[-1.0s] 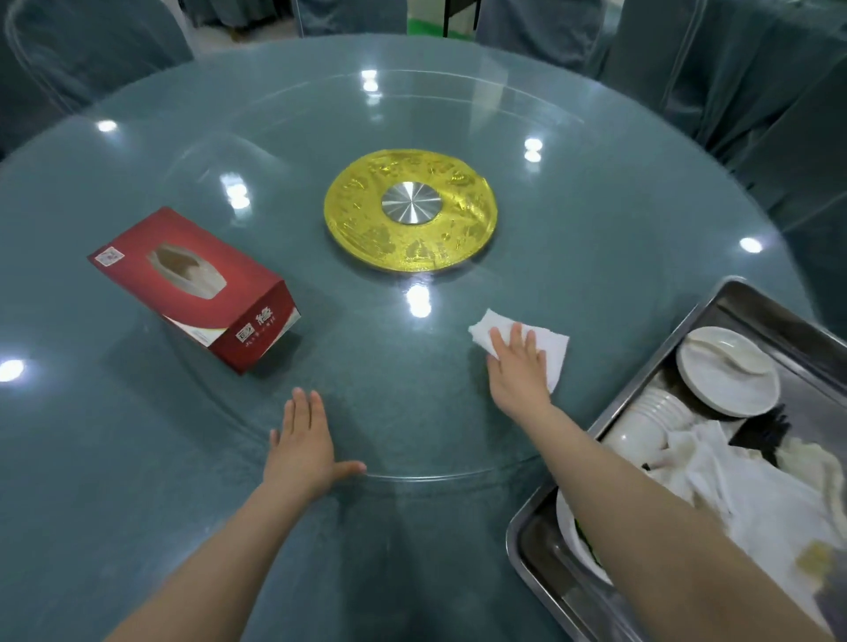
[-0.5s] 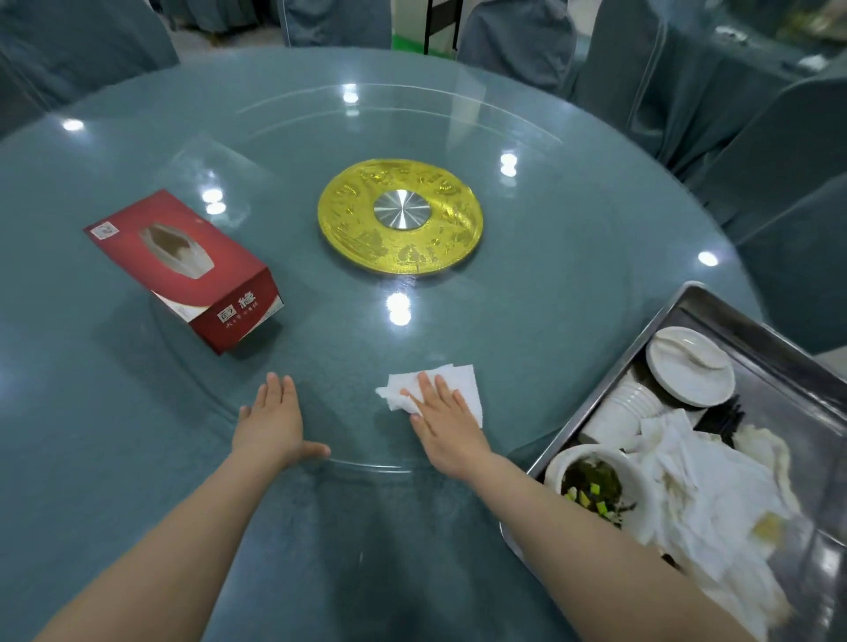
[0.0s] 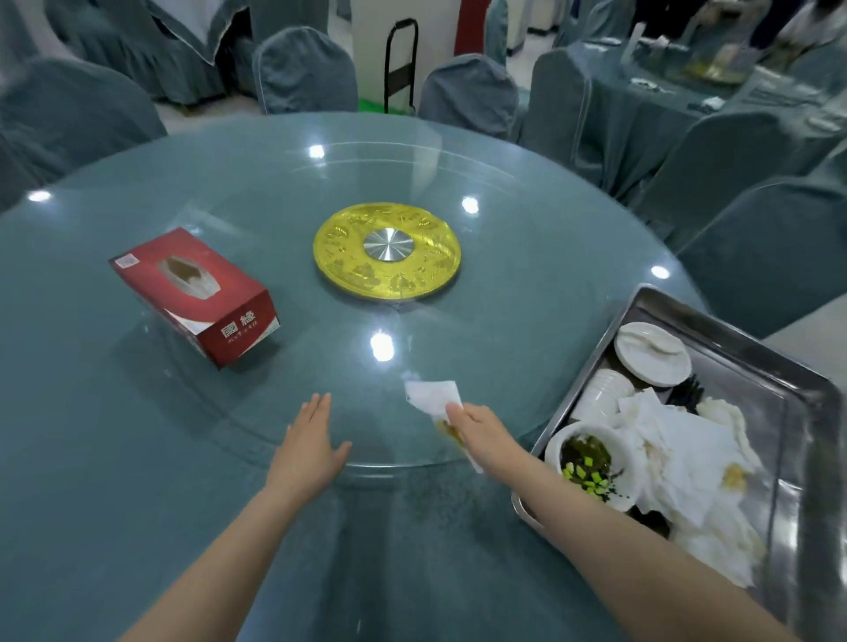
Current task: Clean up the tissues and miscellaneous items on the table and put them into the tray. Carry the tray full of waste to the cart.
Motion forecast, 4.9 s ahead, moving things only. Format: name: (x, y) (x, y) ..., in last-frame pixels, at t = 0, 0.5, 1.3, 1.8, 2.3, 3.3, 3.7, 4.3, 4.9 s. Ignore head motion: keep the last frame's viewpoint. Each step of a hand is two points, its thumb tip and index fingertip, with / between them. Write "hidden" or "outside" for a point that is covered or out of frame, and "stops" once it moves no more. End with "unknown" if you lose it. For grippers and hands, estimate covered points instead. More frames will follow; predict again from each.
stained white tissue: (441, 410) (524, 406) (686, 445) (715, 455) stops
steel tray with dishes and waste: (691, 447) (691, 447) (691, 447) (680, 466) (684, 489) outside outside hidden hidden
left hand: (347, 437)/(322, 388) (505, 408)/(508, 414) (607, 414)/(621, 410) (583, 395)/(590, 384) (586, 421)/(579, 385) outside unknown
right hand: (446, 406)/(448, 435) (557, 369)/(533, 385) (717, 495)/(704, 460) (797, 554)/(829, 502) (844, 553)/outside (821, 619)/(800, 523) outside/(645, 635) unknown

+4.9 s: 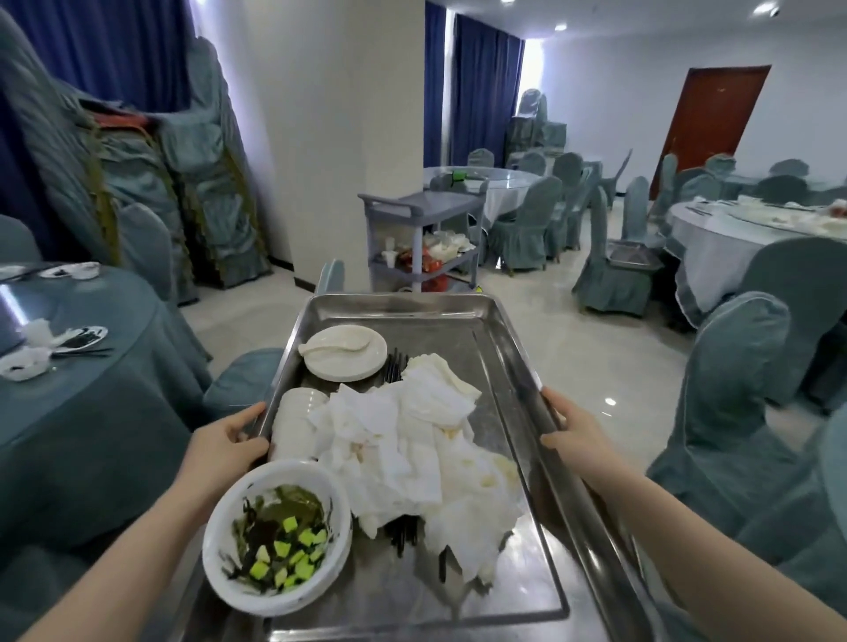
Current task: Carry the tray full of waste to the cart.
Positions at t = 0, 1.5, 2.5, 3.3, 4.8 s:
steel tray with dishes and waste: (408, 443) (463, 217) (459, 195) stops
left hand: (266, 444)/(266, 399) (423, 212)/(422, 204) (425, 190)/(427, 189) (414, 195)/(415, 197) (452, 187)/(452, 184)
right hand: (550, 442)/(540, 389) (508, 221)/(506, 207) (489, 194)/(486, 185) (474, 196)/(475, 190) (475, 196)/(472, 197)

